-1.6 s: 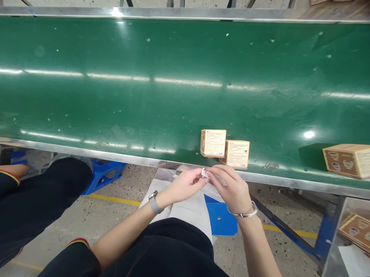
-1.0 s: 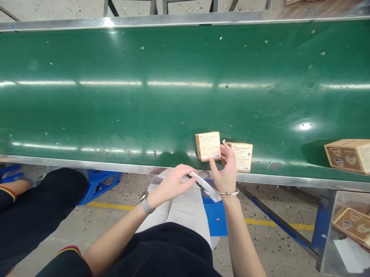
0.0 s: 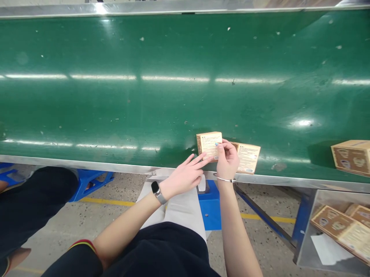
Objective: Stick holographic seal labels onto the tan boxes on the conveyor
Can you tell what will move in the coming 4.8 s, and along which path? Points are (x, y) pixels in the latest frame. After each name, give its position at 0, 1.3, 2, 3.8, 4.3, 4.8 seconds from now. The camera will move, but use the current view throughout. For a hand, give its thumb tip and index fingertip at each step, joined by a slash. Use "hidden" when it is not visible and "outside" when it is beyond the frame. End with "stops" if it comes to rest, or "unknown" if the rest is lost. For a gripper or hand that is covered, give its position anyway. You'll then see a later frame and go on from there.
white label backing sheet: (198, 182) (265, 216) outside outside stops
tan printed box: (209, 145) outside stops
left hand: (200, 176)/(199, 181) outside/(298, 218) unknown
right hand: (219, 145)/(219, 146) (342, 270)/(297, 245) outside outside outside outside

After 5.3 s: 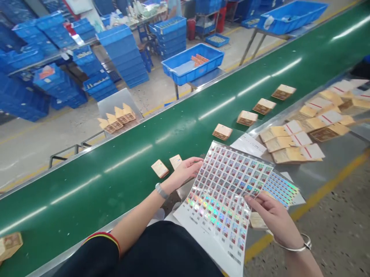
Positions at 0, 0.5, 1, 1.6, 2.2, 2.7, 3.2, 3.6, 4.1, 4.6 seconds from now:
holographic label sheet: (223, 200) (132, 205) (83, 243) (100, 255) outside outside (201, 238) (196, 236) (202, 246) outside
left hand: (206, 162)/(206, 165) (96, 207)/(115, 211) (28, 260)/(53, 252) (65, 270)/(84, 255) outside outside outside/(186, 252) outside/(192, 257) outside/(152, 255) outside
right hand: (243, 197)/(255, 211) (116, 213)/(97, 205) (42, 257)/(41, 251) (68, 273)/(58, 265) outside outside outside/(258, 237) (225, 274)/(201, 242) outside/(213, 246) outside

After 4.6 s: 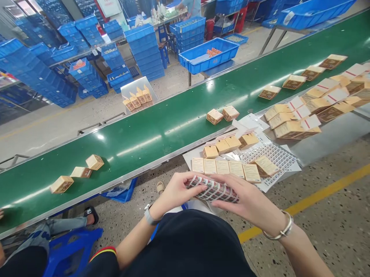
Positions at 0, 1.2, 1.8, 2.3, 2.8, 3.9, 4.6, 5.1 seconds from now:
holographic label sheet: (212, 189) (225, 197) (229, 200) (215, 187) (222, 186) (231, 194) (232, 194) (239, 193)
tan printed box: (251, 173) (251, 173) (251, 173) (251, 173) (251, 173) (255, 165) (255, 162) (252, 161)
left hand: (209, 187)/(212, 182) (220, 187)/(219, 176) (224, 186)/(220, 188) (214, 179)/(213, 182) (219, 180)/(220, 183) (245, 188)/(247, 191) (247, 189)/(248, 192) (243, 189)/(243, 192)
right hand: (212, 195)/(209, 180) (225, 192)/(222, 184) (227, 184)/(225, 189) (218, 177)/(216, 175) (223, 178)/(221, 177) (263, 173)/(262, 177) (259, 171)/(260, 175) (256, 184)/(250, 164)

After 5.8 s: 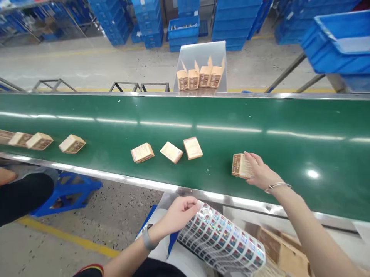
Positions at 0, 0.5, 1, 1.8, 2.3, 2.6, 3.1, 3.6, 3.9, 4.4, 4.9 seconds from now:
holographic label sheet: (221, 240) (171, 188) (185, 169) (197, 173) (201, 175) (202, 172) (188, 183) (196, 188) (200, 187) (171, 173) (185, 179)
tan printed box: (243, 165) (268, 137) stops
tan printed box: (193, 148) (195, 145) (205, 144) (205, 144) (205, 144) (205, 144) (211, 150) (218, 148) (230, 145) stops
tan printed box: (171, 152) (171, 152) (186, 143) (206, 143) (206, 143) (206, 143) (206, 143) (206, 143) (206, 143) (212, 153) (180, 147)
tan printed box: (142, 152) (142, 152) (142, 152) (142, 152) (142, 152) (142, 152) (142, 152) (142, 152) (142, 152) (195, 157) (165, 144)
left hand: (205, 205)/(199, 216) (169, 172)/(169, 178) (188, 153)/(189, 160) (188, 162)/(190, 166) (194, 164)/(195, 173) (200, 164)/(199, 174) (210, 175)/(211, 182) (220, 176)/(220, 182) (222, 179)/(219, 186) (190, 167)/(188, 174) (173, 163)/(172, 173)
right hand: (249, 178)/(244, 153) (195, 160)/(207, 142) (233, 148)/(239, 137) (204, 163)/(202, 162) (205, 166)/(202, 165) (206, 166)/(203, 165) (219, 152)/(221, 156) (225, 153)/(227, 156) (231, 152)/(240, 143) (217, 173)/(214, 148) (186, 164)/(185, 141)

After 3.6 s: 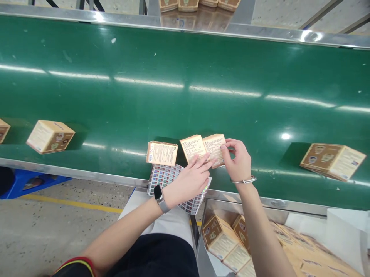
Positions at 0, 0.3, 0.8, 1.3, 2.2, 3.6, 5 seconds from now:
holographic label sheet: (178, 189) (184, 193) (146, 174) (160, 204) (173, 183) (192, 191) (194, 192)
tan printed box: (215, 149) (239, 155) stops
tan printed box: (193, 148) (193, 148) (206, 157) (156, 143) outside stops
tan printed box: (162, 153) (162, 153) (178, 152) (128, 140) (128, 140) (128, 140) (222, 145)
left hand: (210, 178)/(208, 181) (213, 187)/(208, 191) (172, 165)/(169, 173) (141, 178)/(142, 188) (174, 172)/(175, 180) (189, 178)/(189, 185) (207, 183)/(204, 188)
right hand: (222, 146)/(223, 148) (231, 145)/(245, 132) (206, 167)/(208, 138) (167, 157)/(165, 128) (184, 178)/(177, 179) (217, 158)/(214, 156) (231, 148)/(229, 150)

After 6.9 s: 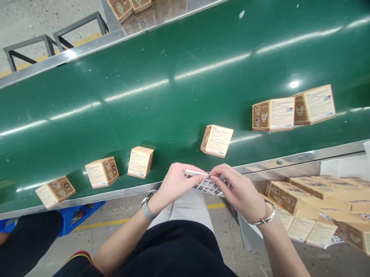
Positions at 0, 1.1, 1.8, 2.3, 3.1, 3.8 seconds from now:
holographic label sheet: (205, 183) (215, 176) (239, 172) (228, 182) (203, 187) (202, 184)
tan printed box: (217, 141) (254, 130) (300, 120) stops
tan printed box: (140, 162) (140, 162) (140, 162) (140, 162) (140, 162) (215, 143)
left hand: (207, 177)/(209, 176) (232, 166)/(231, 172) (252, 164)/(252, 168) (221, 180)/(221, 176) (206, 177)/(207, 184) (211, 175)/(208, 181)
right hand: (214, 174)/(210, 179) (257, 132)/(253, 135) (295, 125)/(294, 124) (236, 177)/(232, 181) (221, 184)/(213, 185) (238, 137)/(236, 139)

